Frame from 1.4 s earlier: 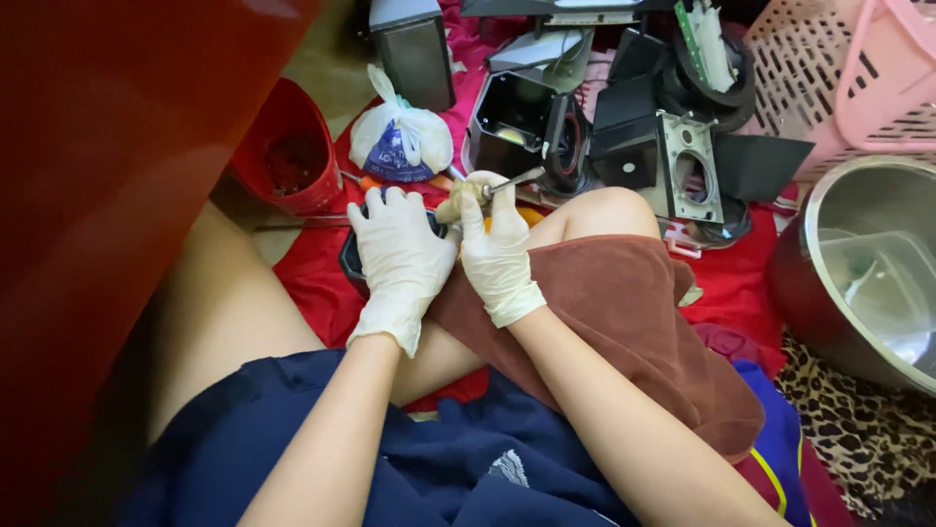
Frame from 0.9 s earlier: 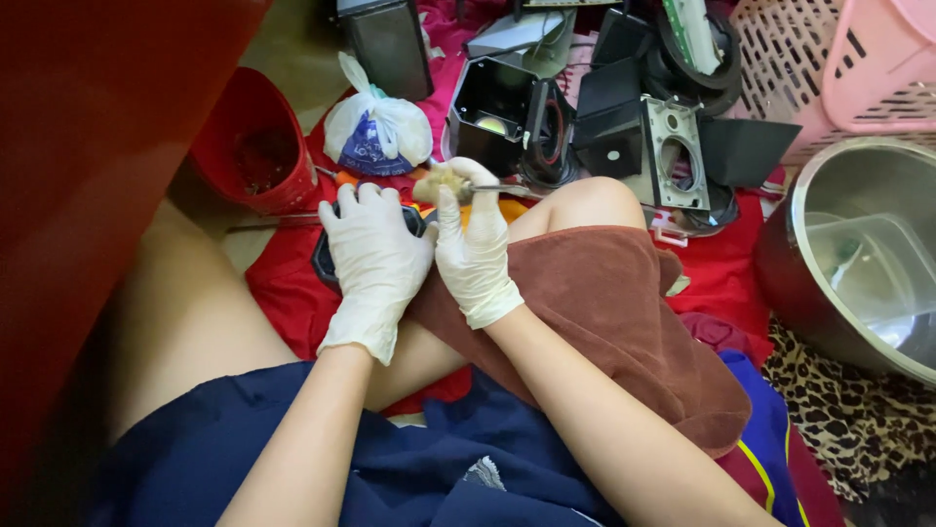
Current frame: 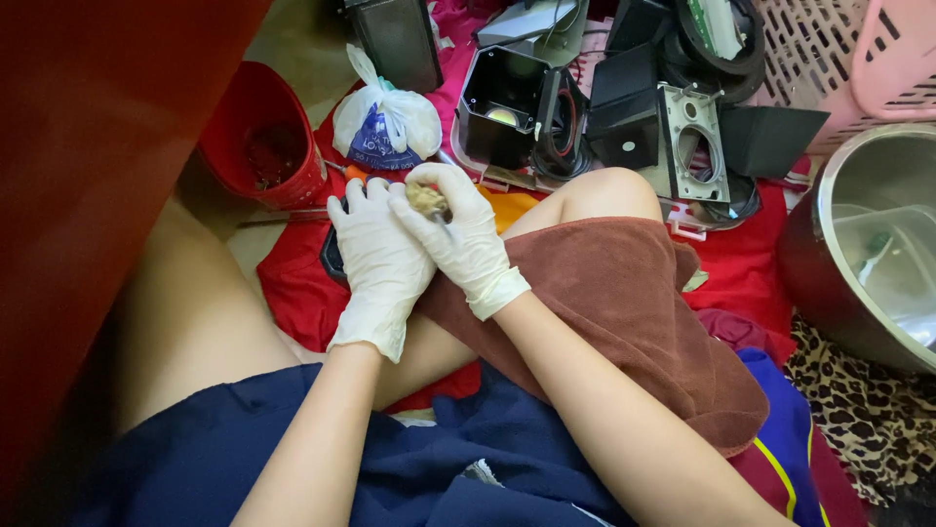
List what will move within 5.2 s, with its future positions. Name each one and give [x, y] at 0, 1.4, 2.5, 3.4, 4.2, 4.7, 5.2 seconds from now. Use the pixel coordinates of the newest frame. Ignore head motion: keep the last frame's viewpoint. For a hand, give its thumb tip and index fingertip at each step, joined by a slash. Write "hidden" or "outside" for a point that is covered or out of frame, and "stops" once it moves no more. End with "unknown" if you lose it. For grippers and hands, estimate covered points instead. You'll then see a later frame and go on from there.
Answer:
metal tool with beige wrapped handle: [429, 201] [458, 212] [451, 207] [460, 200] [458, 202] [452, 205] [454, 209]
right hand: [393, 206]/[407, 175] [423, 191]/[427, 185] [417, 189]/[422, 174] stops

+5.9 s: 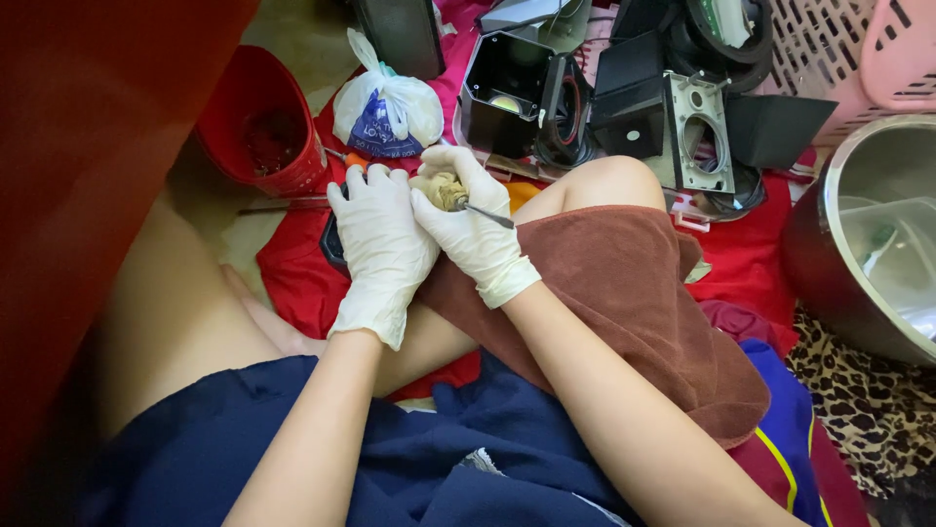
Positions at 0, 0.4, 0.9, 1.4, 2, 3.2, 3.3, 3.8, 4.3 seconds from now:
metal tool with beige wrapped handle: [445, 193] [481, 172] [496, 174] [500, 164] [485, 165] [454, 118] [450, 113] [445, 104] [442, 111]
black octagonal lens housing: [374, 234] [380, 231] [394, 224] [400, 228] [402, 231] [411, 232] stops
left hand: [420, 202]/[406, 193] [450, 200]/[384, 154] [433, 255]/[340, 162] [426, 284]/[388, 165] [373, 165]/[360, 167] [408, 191]/[398, 185] stops
right hand: [414, 198]/[424, 156] [429, 171]/[449, 152] [443, 166]/[461, 156] [459, 157]/[488, 153] [472, 137]/[474, 148] [431, 72]/[458, 126] [425, 64]/[455, 118] [417, 59]/[447, 117] [413, 67]/[442, 123]

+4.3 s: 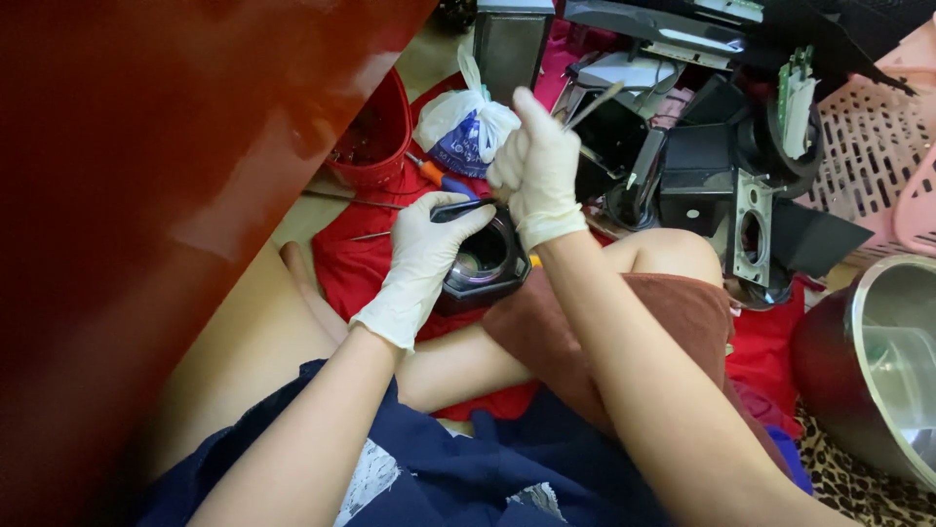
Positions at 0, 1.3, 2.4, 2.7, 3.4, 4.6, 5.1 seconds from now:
metal tool with beige wrapped handle: [547, 143] [559, 153] [568, 143] [566, 146] [579, 195] [531, 186] [540, 188]
left hand: [485, 213]/[472, 205] [483, 210]/[473, 202] [501, 211]/[472, 201] [501, 208]/[473, 199] [499, 206]/[470, 197] [501, 212]/[473, 199] [469, 193]/[463, 200]
right hand: [530, 94]/[545, 155] [556, 105]/[563, 160] [557, 94]/[559, 162] [554, 94]/[560, 164] [576, 166]/[579, 169] [552, 170]/[539, 159] [561, 163]/[545, 154]

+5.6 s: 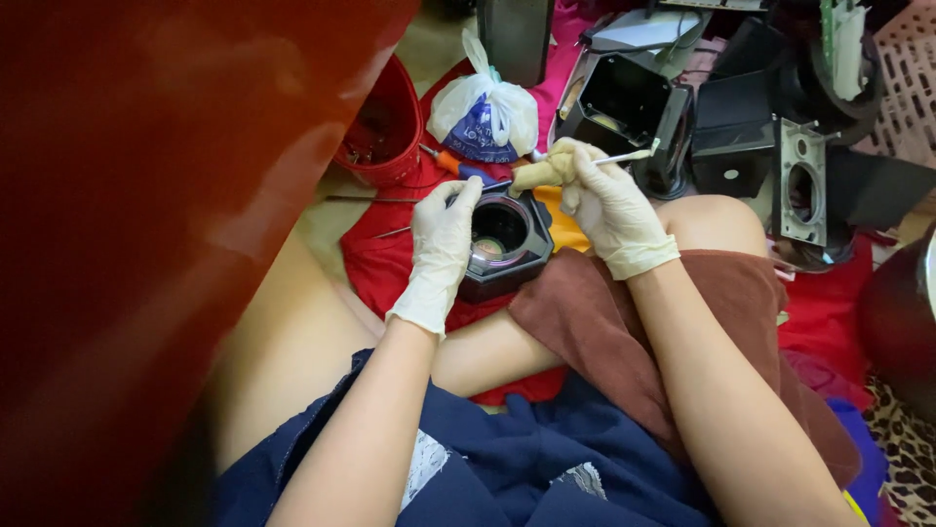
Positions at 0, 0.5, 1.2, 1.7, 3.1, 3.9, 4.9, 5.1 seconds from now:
metal tool with beige wrapped handle: [557, 170] [556, 168] [589, 156] [432, 157] [448, 174] stops
left hand: [481, 178]/[477, 186] [477, 173]/[481, 182] [559, 143]/[559, 126] [458, 179]/[455, 139] [483, 187]/[463, 151] [488, 198]/[469, 164] [485, 191]/[460, 157] [483, 193]/[460, 162]
right hand: [578, 144]/[560, 137] [576, 140]/[561, 137] [576, 143]/[558, 125] [623, 125]/[560, 129] [589, 135]/[554, 149] stops

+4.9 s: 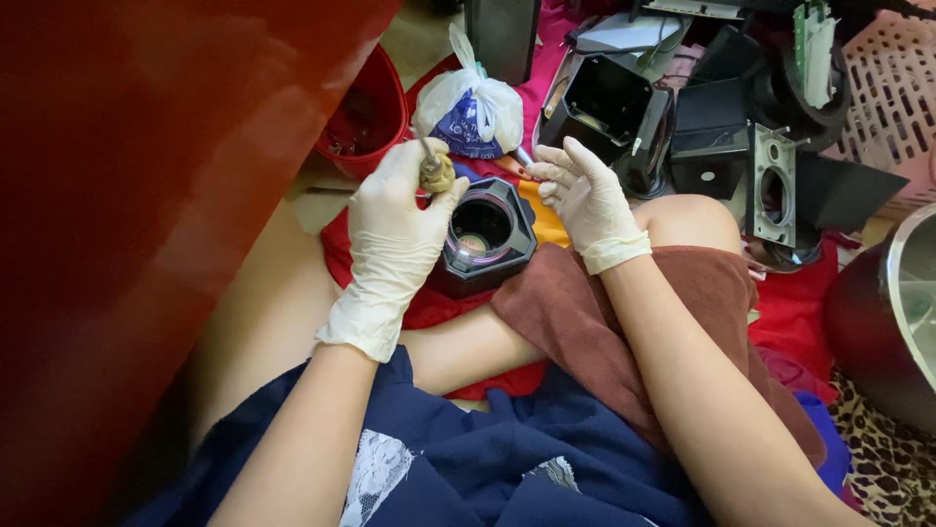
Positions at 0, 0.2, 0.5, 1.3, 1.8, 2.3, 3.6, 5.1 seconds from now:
metal tool with beige wrapped handle: [436, 171] [435, 175] [428, 172] [437, 177] [435, 172] [428, 175] [435, 206] [455, 214]
left hand: [471, 186]/[446, 151] [469, 188]/[446, 156] [462, 184]/[439, 151] [468, 191]/[448, 157] [469, 182]/[449, 150] [464, 183]/[438, 146] [475, 225]/[450, 202] [490, 233]/[473, 207]
right hand: [570, 135]/[538, 147] [571, 136]/[539, 148] [570, 138]/[538, 149] [511, 254]/[487, 158] [500, 251]/[483, 166] [498, 250]/[483, 167] stops

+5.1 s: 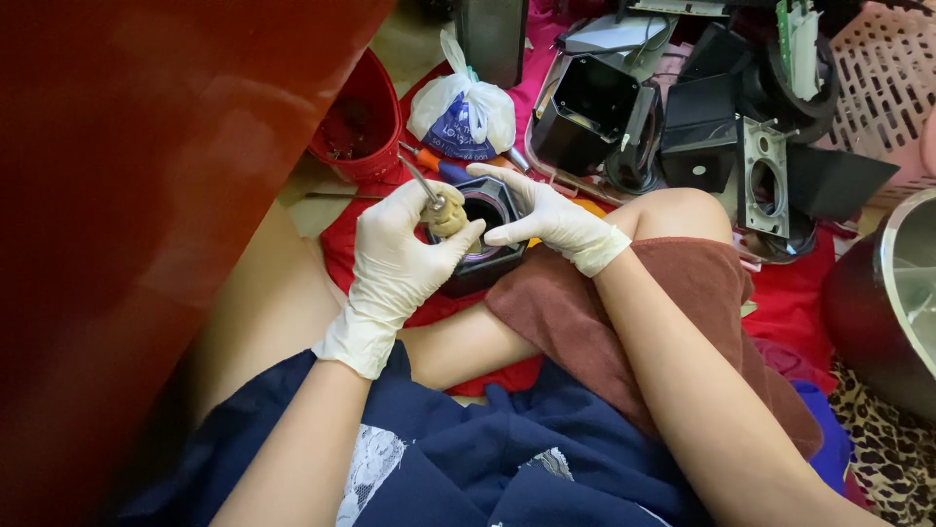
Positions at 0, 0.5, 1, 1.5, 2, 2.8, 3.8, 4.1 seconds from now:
metal tool with beige wrapped handle: [443, 211] [432, 205] [439, 206] [436, 203] [435, 204] [447, 201] [512, 190] [567, 192]
left hand: [478, 229]/[459, 203] [470, 218]/[447, 200] [477, 214]/[451, 199] [471, 210]/[444, 198] [472, 212]/[443, 204] [492, 217]/[465, 182] [528, 223]/[508, 149] [510, 297]/[446, 181]
right hand: [486, 242]/[472, 163] [487, 241]/[471, 164] [486, 242]/[472, 164] [488, 239]/[474, 162] [487, 241]/[473, 164] [513, 166]/[491, 162] [505, 190]/[505, 181] [563, 161]/[557, 171]

